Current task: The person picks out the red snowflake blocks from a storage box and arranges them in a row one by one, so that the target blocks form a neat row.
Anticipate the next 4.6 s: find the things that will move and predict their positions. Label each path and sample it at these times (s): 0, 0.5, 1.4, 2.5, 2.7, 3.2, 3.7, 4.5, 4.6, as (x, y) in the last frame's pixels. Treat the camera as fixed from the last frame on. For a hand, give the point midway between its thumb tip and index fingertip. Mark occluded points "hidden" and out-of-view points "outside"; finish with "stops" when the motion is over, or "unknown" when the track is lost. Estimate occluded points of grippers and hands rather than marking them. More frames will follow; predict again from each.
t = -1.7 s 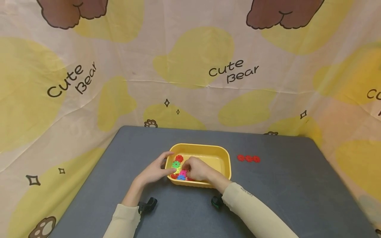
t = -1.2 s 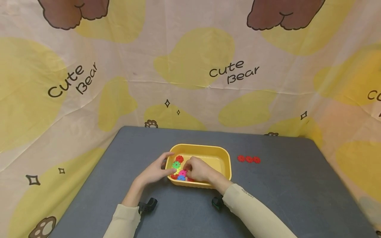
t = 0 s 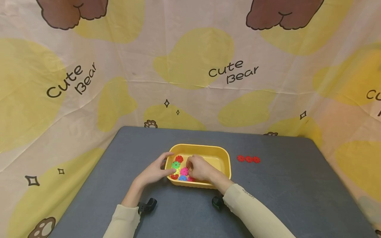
red snowflake block: hidden hidden (186, 167) (222, 157) (233, 155) (256, 156) (266, 159) stops
right hand: (186, 171) (185, 172) (185, 167) (219, 157) (230, 156) (253, 155) (264, 158) stops

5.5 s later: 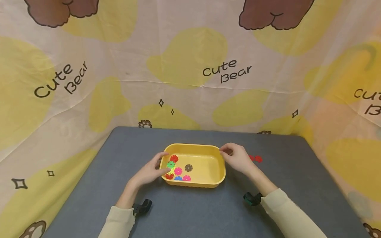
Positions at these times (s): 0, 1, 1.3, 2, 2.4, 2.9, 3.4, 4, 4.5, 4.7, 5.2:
red snowflake block: (170, 177) (170, 177) (170, 177) (171, 171) (172, 169) (172, 170) (173, 169) (181, 166) (198, 166) (206, 165) (231, 159)
right hand: (218, 152) (177, 166) (170, 171) (167, 173) (167, 172) (167, 172) (169, 171) (177, 170) (194, 169) (202, 168) (228, 161)

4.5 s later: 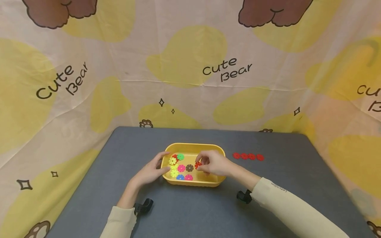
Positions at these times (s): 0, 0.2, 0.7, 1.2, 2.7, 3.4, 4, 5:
red snowflake block: (198, 165) (207, 164) (232, 158) (253, 153) (268, 158) stops
right hand: (195, 168) (203, 167) (229, 160) (250, 154) (267, 155) (251, 149) (225, 150) (188, 150)

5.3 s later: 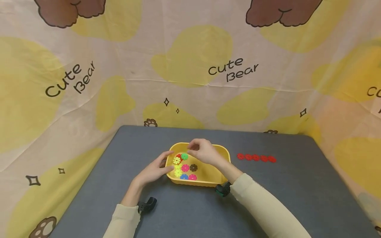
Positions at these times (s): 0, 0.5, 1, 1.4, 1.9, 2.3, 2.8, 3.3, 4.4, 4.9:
red snowflake block: (179, 156) (179, 156) hidden hidden hidden (180, 161) (181, 159) (184, 157) (206, 158) (233, 160)
right hand: (185, 151) (176, 156) (174, 159) (174, 162) (173, 166) (173, 168) (175, 166) (178, 164) (202, 159) (230, 160)

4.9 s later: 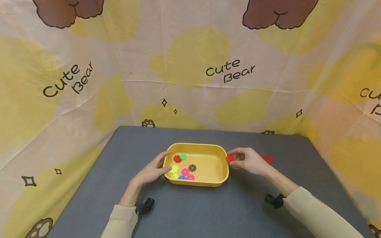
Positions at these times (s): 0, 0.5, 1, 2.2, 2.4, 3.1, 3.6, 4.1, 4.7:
red snowflake block: (230, 159) (260, 154) (279, 156) (277, 160) stops
right hand: (227, 160) (257, 154) (276, 157) (270, 152) (260, 149) (229, 145) (205, 147) (187, 151) (176, 155)

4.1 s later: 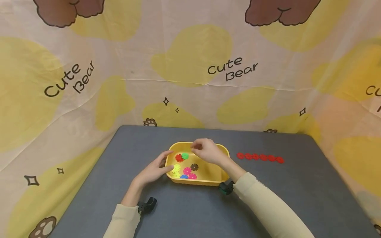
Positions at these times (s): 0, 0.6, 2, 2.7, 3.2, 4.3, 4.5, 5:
red snowflake block: (179, 158) (179, 158) (181, 161) (183, 160) (197, 158) (249, 154) (261, 152) (281, 152)
right hand: (189, 150) (178, 154) (178, 164) (180, 162) (192, 160) (247, 155) (258, 152) (280, 150)

